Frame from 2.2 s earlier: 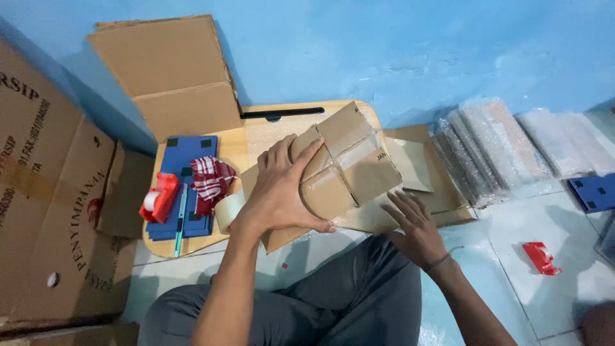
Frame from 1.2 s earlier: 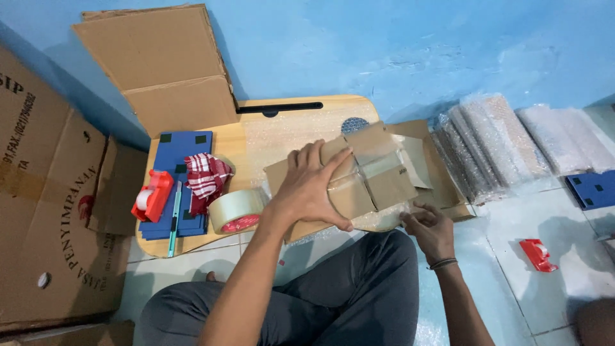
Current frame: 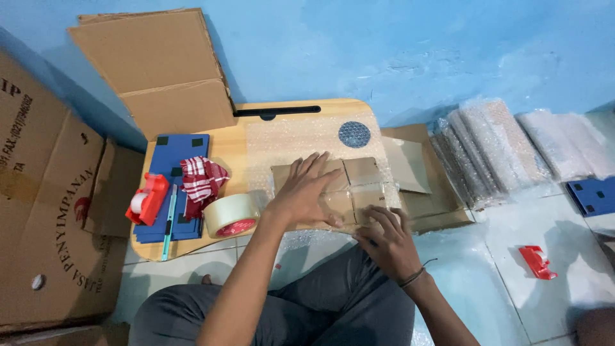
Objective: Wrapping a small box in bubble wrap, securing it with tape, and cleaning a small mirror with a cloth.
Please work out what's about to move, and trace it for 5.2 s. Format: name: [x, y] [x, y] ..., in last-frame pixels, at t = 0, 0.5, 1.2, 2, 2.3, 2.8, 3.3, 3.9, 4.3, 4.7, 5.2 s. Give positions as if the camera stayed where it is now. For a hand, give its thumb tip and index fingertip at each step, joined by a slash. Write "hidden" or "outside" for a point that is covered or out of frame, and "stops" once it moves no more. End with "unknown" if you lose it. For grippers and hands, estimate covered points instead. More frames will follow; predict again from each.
small flat cardboard box: [331, 192] [310, 187] stops
red tape dispenser: [147, 200] [147, 200] [147, 200] [147, 200] [147, 200] [147, 200] [147, 194] [321, 190] [321, 194] [320, 198] [322, 201]
left hand: [339, 230]/[341, 175] [304, 237]/[308, 220] [293, 233]/[301, 225] [299, 227]/[303, 218] [301, 224]/[304, 216] [227, 225]/[211, 206] [158, 209]/[134, 200] [328, 204]/[315, 181] [325, 211]/[319, 185] [327, 212]/[319, 188] [328, 216]/[321, 193]
right hand: [356, 234]/[362, 233] [359, 226]/[361, 222] [358, 221]/[362, 218] [351, 212]/[354, 214] [339, 216]/[341, 210] [321, 215]/[344, 205] [316, 214]/[341, 207] [326, 219]/[344, 211] [359, 191]/[353, 182] [342, 191]/[341, 189] [355, 195]/[349, 193]

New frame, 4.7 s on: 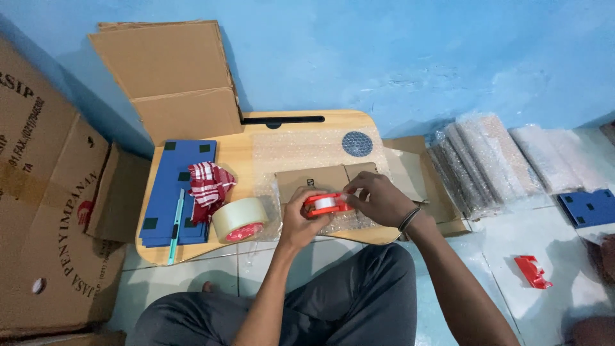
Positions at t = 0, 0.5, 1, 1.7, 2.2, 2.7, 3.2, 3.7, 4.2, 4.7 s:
red tape dispenser: [328, 204] [330, 207] [332, 207] [334, 208] [335, 207] [332, 204] [332, 200] [286, 188] [171, 196] [174, 199]
left hand: [335, 217]/[327, 194] [336, 221]/[329, 199] [332, 223]/[328, 200] [332, 224]/[327, 203] [335, 224]/[329, 201] [333, 221]/[327, 199] [333, 212]/[326, 194] [291, 209]/[276, 185] [187, 204]/[157, 197] [337, 191]/[337, 176]
right hand: [350, 197]/[349, 196] [363, 201]/[356, 199] [364, 203]/[360, 208] [363, 202]/[365, 208] [361, 201]/[364, 211] [366, 196]/[379, 208] [345, 231]/[362, 191] [347, 221]/[358, 185] stops

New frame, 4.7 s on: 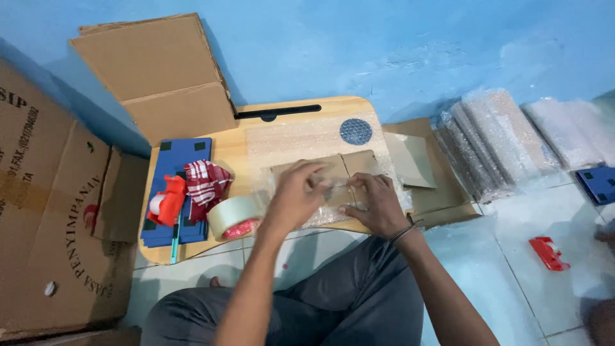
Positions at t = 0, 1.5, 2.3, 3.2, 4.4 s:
left hand: [329, 184]/[329, 168] [333, 205]/[328, 207] [323, 194]/[321, 189] [333, 207]/[325, 198] [313, 232]/[311, 217]

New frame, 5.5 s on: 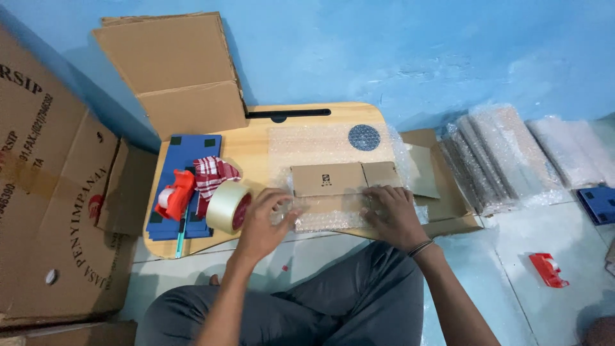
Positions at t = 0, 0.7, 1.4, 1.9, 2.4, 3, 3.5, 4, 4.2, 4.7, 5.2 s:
bubble wrap sheet: [336, 155] [338, 151] [339, 153] [337, 162] [343, 183] stops
left hand: [299, 212]/[293, 200] [335, 223]/[329, 219] [335, 223]/[331, 219] [332, 226]/[328, 220] [334, 221]/[329, 215] [335, 221]/[329, 215] [339, 223]/[329, 217] [339, 223]/[334, 205] [340, 222]/[334, 202] [338, 223]/[336, 203] [324, 199]/[328, 187]
right hand: [363, 215]/[362, 189] [370, 189]/[374, 174] [347, 138]/[341, 117] [358, 145]/[352, 144] [362, 201]/[356, 200] [349, 213]/[350, 200] [348, 215]/[351, 198] [348, 216]/[350, 196] [348, 215]/[350, 194] [347, 215]/[353, 199] [345, 218]/[354, 210]

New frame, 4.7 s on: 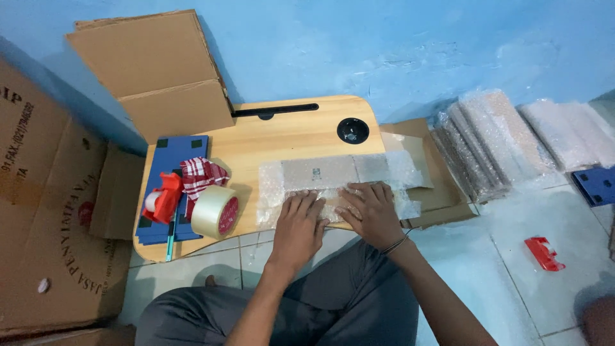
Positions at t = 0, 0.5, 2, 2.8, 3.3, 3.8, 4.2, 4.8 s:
small flat cardboard box: [335, 186] [335, 186] [335, 186] [336, 192] [339, 189] [329, 177] [338, 203] [331, 225]
bubble wrap sheet: [334, 179] [335, 179] [327, 151] [330, 150] [331, 145] [338, 221] [361, 160] [362, 175]
left hand: [327, 220]/[324, 200] [313, 196]/[316, 183] [316, 208]/[319, 198] [322, 211]/[324, 174] [327, 226]/[342, 163] [313, 223]/[332, 146] [313, 249]/[346, 178] [311, 270]/[337, 202]
right hand: [336, 210]/[341, 194] [334, 214]/[342, 205] [347, 205]/[352, 208] [344, 244]/[346, 238] [351, 247]/[355, 241] [401, 212]/[398, 212] [425, 206]/[416, 202] [426, 179]/[454, 158]

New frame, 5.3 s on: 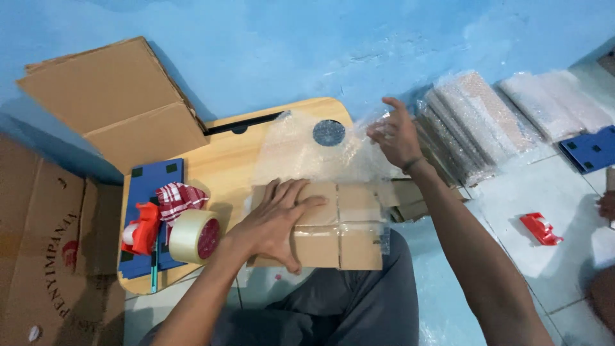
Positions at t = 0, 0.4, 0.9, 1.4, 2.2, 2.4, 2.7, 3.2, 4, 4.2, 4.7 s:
small flat cardboard box: [317, 225] [325, 207] [318, 207] [313, 200] stops
bubble wrap sheet: [325, 168] [328, 161] [316, 162] [313, 162] [309, 160] [311, 162] [309, 160] [310, 159] [318, 157] [319, 172] [315, 189]
left hand: [296, 275]/[324, 202] [307, 251]/[333, 185] [305, 253]/[327, 187] [296, 261]/[303, 232] [290, 230]/[289, 237] [286, 228]/[292, 229] [286, 222]/[295, 218] [293, 208]/[294, 201] [289, 142]/[293, 131] [289, 182]/[292, 168] [297, 217]/[303, 205]
right hand: [370, 133]/[386, 100] [370, 140]/[378, 102] [353, 256]/[381, 220] [352, 245]/[349, 239] [395, 228]/[380, 227] [391, 217]/[378, 212] [330, 242]/[331, 215] [326, 224]/[317, 203] [329, 224]/[326, 196] [329, 222]/[330, 214] [325, 223]/[336, 209]

